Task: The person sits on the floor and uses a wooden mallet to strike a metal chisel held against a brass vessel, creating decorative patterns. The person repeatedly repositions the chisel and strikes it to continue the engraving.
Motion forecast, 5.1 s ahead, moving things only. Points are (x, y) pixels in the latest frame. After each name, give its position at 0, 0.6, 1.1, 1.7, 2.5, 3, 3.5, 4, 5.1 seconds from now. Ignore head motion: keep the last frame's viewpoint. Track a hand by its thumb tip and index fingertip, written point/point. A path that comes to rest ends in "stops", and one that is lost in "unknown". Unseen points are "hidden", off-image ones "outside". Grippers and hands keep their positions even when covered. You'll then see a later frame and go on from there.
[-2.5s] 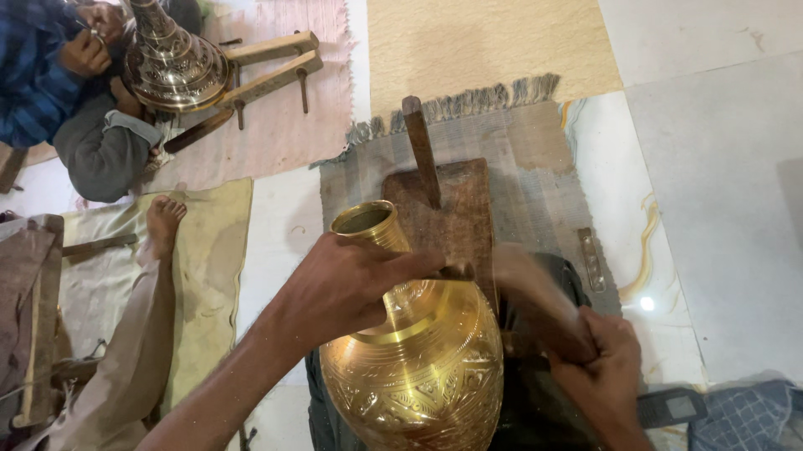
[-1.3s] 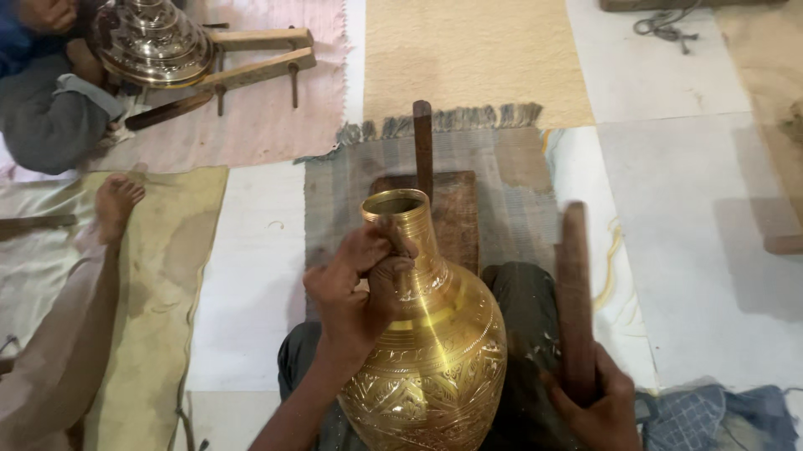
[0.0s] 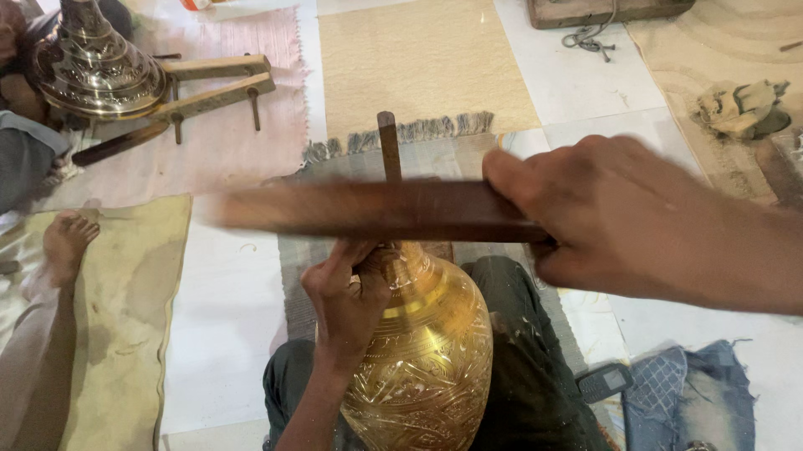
wooden mallet stick: (383, 210) (371, 195) (346, 181) (321, 166) (356, 186) (421, 202) (551, 330) (509, 233) (342, 151)
metal chisel: hidden hidden (389, 237) (390, 237) (392, 235) (388, 243) (347, 217) (367, 236) (366, 234)
left hand: (375, 243)/(381, 224) (372, 252)/(383, 218) (373, 253)/(382, 218) (374, 256)/(381, 218) (377, 250)/(386, 220) (369, 243)/(386, 216) (364, 237)/(353, 205) (362, 244)/(361, 219) (356, 245)/(357, 216)
right hand: (548, 239)/(516, 202) (544, 238)/(505, 200) (534, 250)/(505, 209) (520, 242)/(492, 205) (525, 240)/(494, 210) (572, 264)/(557, 235) (543, 364)/(551, 351) (524, 314)/(534, 272) (482, 218)/(462, 177)

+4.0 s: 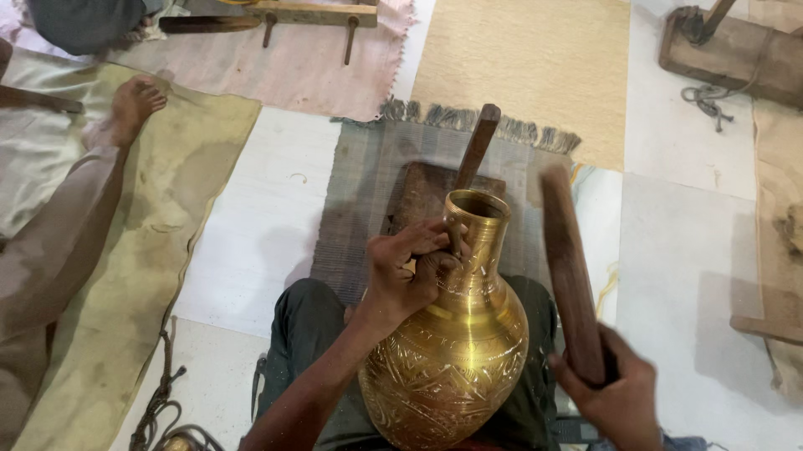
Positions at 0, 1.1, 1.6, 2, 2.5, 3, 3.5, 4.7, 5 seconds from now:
wooden mallet stick: (572, 278) (477, 155) (484, 218) (468, 177) (461, 195) (456, 184) (473, 214) (555, 255) (575, 213)
metal chisel: (454, 238) (456, 237) (459, 250) (460, 231) (461, 240) (463, 244) hidden (487, 239) (461, 212)
left hand: (444, 241)/(457, 221) (439, 241)/(457, 218) (436, 250)/(456, 228) (434, 245)/(457, 220) (436, 246)/(457, 223) (434, 253)/(459, 225) (439, 246)/(461, 227) (449, 260)/(477, 226) (467, 224)/(469, 199)
right hand: (554, 358)/(580, 324) (593, 280)/(589, 233) (604, 282)/(596, 244) (596, 282)/(587, 244) (601, 286)/(601, 249) (608, 287)/(604, 255) (608, 293)/(604, 263) (564, 334)/(585, 315) (571, 307)/(593, 290)

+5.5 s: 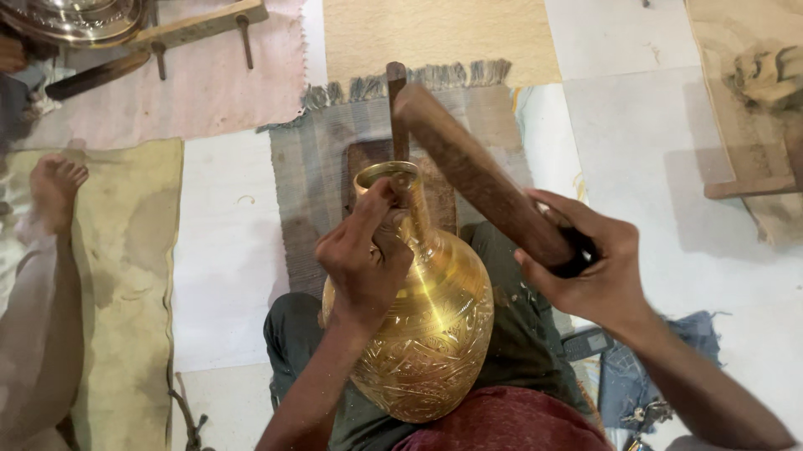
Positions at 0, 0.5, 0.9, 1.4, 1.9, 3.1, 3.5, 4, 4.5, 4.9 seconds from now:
wooden mallet stick: (492, 182) (473, 172) (473, 177) (438, 166) (434, 157) (441, 161) (444, 140) (444, 143) (448, 156) (449, 152)
right hand: (526, 258)/(534, 197) (606, 226)/(569, 167) (605, 228)/(546, 154) (579, 205)/(511, 151) (564, 192)/(507, 157) (566, 192)/(491, 143) (564, 176)/(496, 131) (555, 181)/(489, 124) (570, 179)/(498, 128) (566, 180)/(493, 130)

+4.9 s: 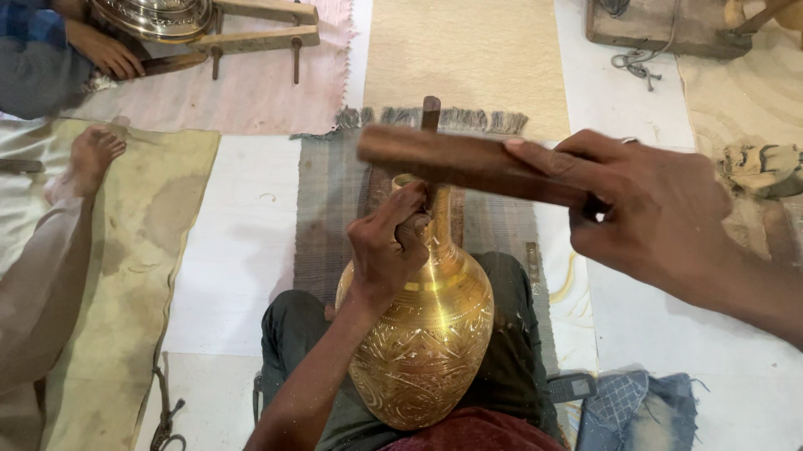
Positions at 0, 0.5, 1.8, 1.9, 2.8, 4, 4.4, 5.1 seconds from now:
wooden mallet stick: (479, 167) (479, 159) (467, 173) (485, 146) (489, 129) (499, 175) (506, 142) (484, 171)
right hand: (575, 205)/(520, 152) (569, 207)/(520, 144) (554, 215)/(512, 167) (551, 221)/(520, 162) (545, 216)/(511, 149) (571, 222)/(539, 151) (562, 222)/(522, 151) (577, 222)/(526, 162)

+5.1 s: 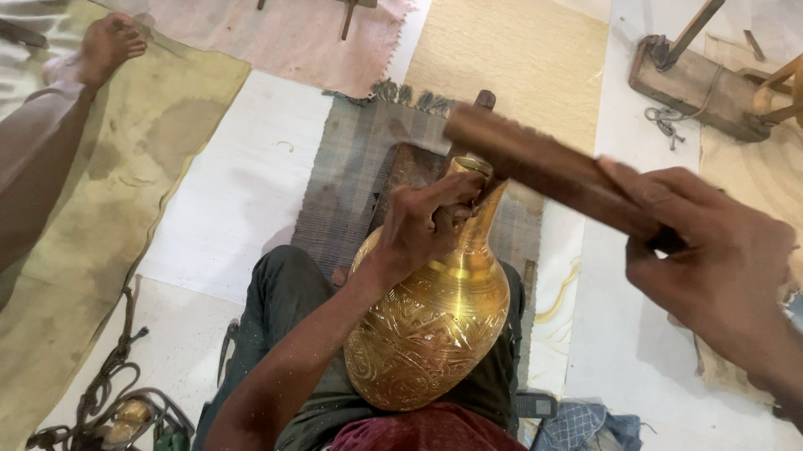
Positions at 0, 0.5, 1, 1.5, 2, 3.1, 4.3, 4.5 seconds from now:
wooden mallet stick: (558, 173) (564, 168) (579, 161) (597, 162) (585, 189) (536, 351) (452, 381) (450, 376)
metal chisel: (486, 192) (485, 190) (480, 190) (478, 193) (476, 197) (395, 164) (406, 171) (410, 172)
engraved brass vase: (433, 301) (433, 301) (433, 301) (433, 301) (433, 301) (433, 296) (415, 300) (416, 299)
left hand: (452, 194)/(476, 174) (459, 197)/(474, 176) (457, 191)/(478, 178) (452, 193)/(475, 182) (445, 194)/(471, 181) (408, 191)/(400, 158) (408, 191)/(418, 158) (409, 194)/(420, 161)
right hand: (636, 245)/(610, 174) (632, 237)/(614, 158) (628, 243)/(615, 165) (640, 243)/(638, 163) (636, 261)/(634, 181) (495, 372)/(494, 369) (440, 395)/(441, 378) (440, 392)/(442, 376)

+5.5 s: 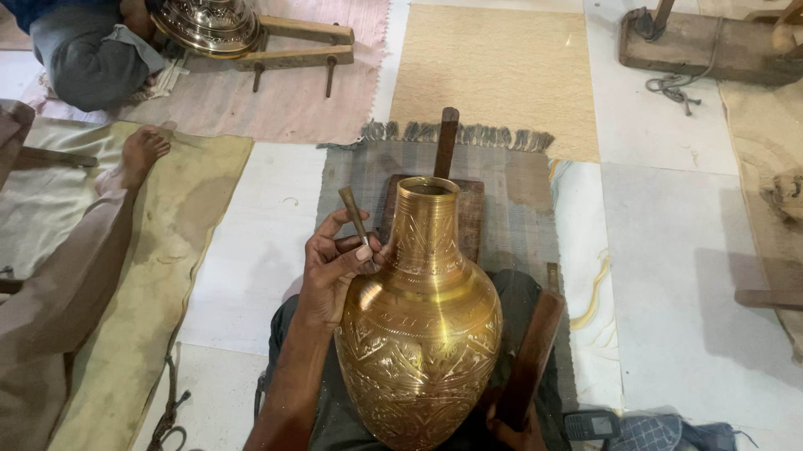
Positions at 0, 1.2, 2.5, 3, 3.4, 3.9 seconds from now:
wooden mallet stick: (529, 361) (549, 274) (492, 221) (562, 169) (476, 206) (478, 195)
metal chisel: (356, 223) (460, 239) (443, 239) (455, 231) (445, 233) (447, 228)
left hand: (369, 252)/(364, 217) (437, 258)/(456, 221) (451, 270)/(453, 219) (442, 257)/(449, 222) (449, 258)/(449, 220) (415, 234)/(442, 218)
right hand: (477, 411)/(484, 392) (533, 358)/(547, 335) (566, 302)/(574, 269) (563, 291)/(570, 256) (552, 286)/(558, 256) (549, 278)/(552, 246)

